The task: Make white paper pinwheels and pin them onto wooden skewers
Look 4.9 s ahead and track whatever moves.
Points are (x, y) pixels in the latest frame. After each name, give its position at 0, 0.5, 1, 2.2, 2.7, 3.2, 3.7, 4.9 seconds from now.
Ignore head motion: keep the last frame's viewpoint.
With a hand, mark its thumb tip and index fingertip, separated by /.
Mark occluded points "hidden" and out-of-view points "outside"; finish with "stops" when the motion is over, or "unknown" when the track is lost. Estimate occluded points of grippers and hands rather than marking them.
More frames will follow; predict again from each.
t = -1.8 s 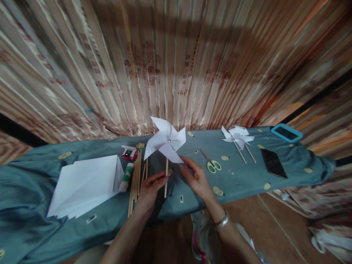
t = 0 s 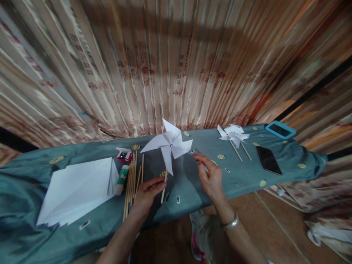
white paper pinwheel on a skewer: (171, 146) (179, 151) (171, 146) (169, 143) (165, 139) (211, 121) (225, 132) (224, 137)
left hand: (168, 183)/(165, 179) (171, 189)/(169, 184) (167, 183)/(165, 179) (170, 179)/(167, 175) (173, 175)/(170, 170) (168, 177)/(166, 170) (163, 180)/(161, 172) (119, 187)/(125, 183)
right hand: (198, 163)/(190, 157) (202, 162)/(194, 149) (184, 178)/(174, 174) (177, 180)/(172, 182) (168, 187)/(170, 187) (204, 155)/(206, 159) (229, 156)/(231, 160) (146, 179)/(143, 181)

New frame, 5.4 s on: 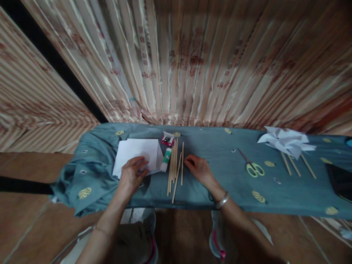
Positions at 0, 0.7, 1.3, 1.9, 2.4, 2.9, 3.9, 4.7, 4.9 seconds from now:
square white paper sheet: (136, 155) (137, 156) (139, 159) (198, 166) (213, 165) (215, 166) (206, 165) (208, 164) (209, 163)
left hand: (148, 170)/(150, 164) (143, 164)/(147, 164) (137, 159)/(139, 161) (198, 185)/(203, 185) (199, 177)/(202, 176) (202, 171)/(203, 160) (208, 196)/(208, 178) stops
right hand: (186, 162)/(183, 163) (186, 162)/(184, 163) (187, 162)/(184, 164) (217, 149)/(208, 152) (226, 170)/(222, 159) (221, 170)/(216, 161) (216, 169)/(210, 162) (223, 165)/(228, 152) (212, 171)/(222, 155)

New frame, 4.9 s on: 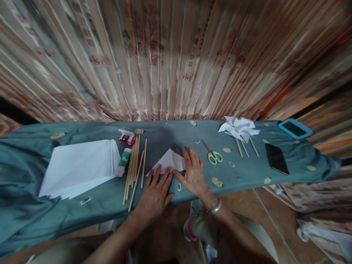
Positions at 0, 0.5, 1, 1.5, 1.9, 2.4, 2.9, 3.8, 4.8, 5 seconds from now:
square white paper sheet: (169, 161) (171, 162) (171, 162) (183, 168) (190, 169) (185, 170) (184, 172) (177, 173) stops
left hand: (172, 192)/(173, 174) (173, 192)/(172, 174) (175, 192)/(174, 173) (181, 193)/(182, 177) (175, 192)/(176, 178) (182, 200)/(185, 181) (185, 201)/(187, 185) (185, 208)/(185, 186) (180, 211)/(180, 192) (176, 206)/(178, 188)
right hand: (175, 168)/(184, 151) (197, 164)/(202, 151) (193, 161)/(190, 155) (201, 177)/(198, 168) (211, 177)/(206, 168) (206, 181)/(201, 171) (199, 178)/(193, 175) (180, 171)/(178, 170) (175, 170)/(173, 169) unknown

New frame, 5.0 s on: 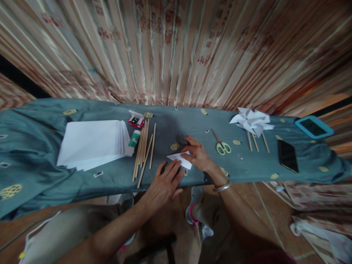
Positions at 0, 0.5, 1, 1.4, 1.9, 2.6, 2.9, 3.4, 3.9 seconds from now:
left hand: (181, 188)/(184, 172) (179, 186)/(180, 169) (178, 185)/(179, 168) (178, 181)/(179, 165) stops

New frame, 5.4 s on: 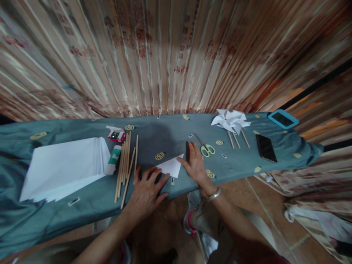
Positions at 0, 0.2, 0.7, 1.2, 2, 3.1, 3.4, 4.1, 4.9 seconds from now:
square white paper sheet: (172, 166) (172, 166) (172, 165) (171, 167) (155, 154) (174, 150) (168, 159) (161, 151) (139, 140)
green-handled scissors: (205, 147) (205, 147) (205, 147) (205, 147) (205, 147) (205, 147) (205, 147) (205, 147) (196, 150)
left hand: (166, 190)/(169, 176) (166, 190)/(169, 176) (165, 191)/(164, 173) (164, 189)/(163, 173) (146, 158)/(149, 157) (165, 158)/(159, 149) (168, 154)/(163, 146) (147, 149)/(151, 145) (117, 141)/(122, 133)
right hand: (178, 157)/(188, 143) (180, 154)/(189, 141) (172, 171)/(181, 151) (179, 163)/(175, 154) (168, 169)/(167, 168) (174, 153)/(179, 146) (175, 158)/(171, 153) (182, 151)/(183, 148) (199, 155)/(199, 151)

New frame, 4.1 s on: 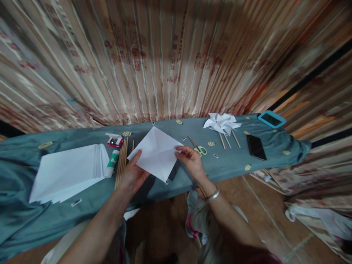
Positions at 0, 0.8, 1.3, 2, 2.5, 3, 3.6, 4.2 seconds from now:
square white paper sheet: (156, 153) (135, 144) (119, 139) (127, 143) stops
green-handled scissors: (197, 148) (189, 151) (158, 176) (150, 177) stops
left hand: (143, 152)/(146, 149) (116, 145)/(120, 138) (96, 143)/(99, 135) (106, 145)/(110, 137) (108, 144)/(113, 138) (109, 144)/(114, 138) (108, 144)/(113, 138) (113, 143)/(117, 138)
right hand: (174, 153)/(175, 150) (192, 156)/(192, 152) (156, 182)/(151, 175) (149, 185)/(143, 180) (149, 185)/(143, 179) (149, 185)/(143, 180) (146, 188)/(142, 181) (145, 188)/(142, 180)

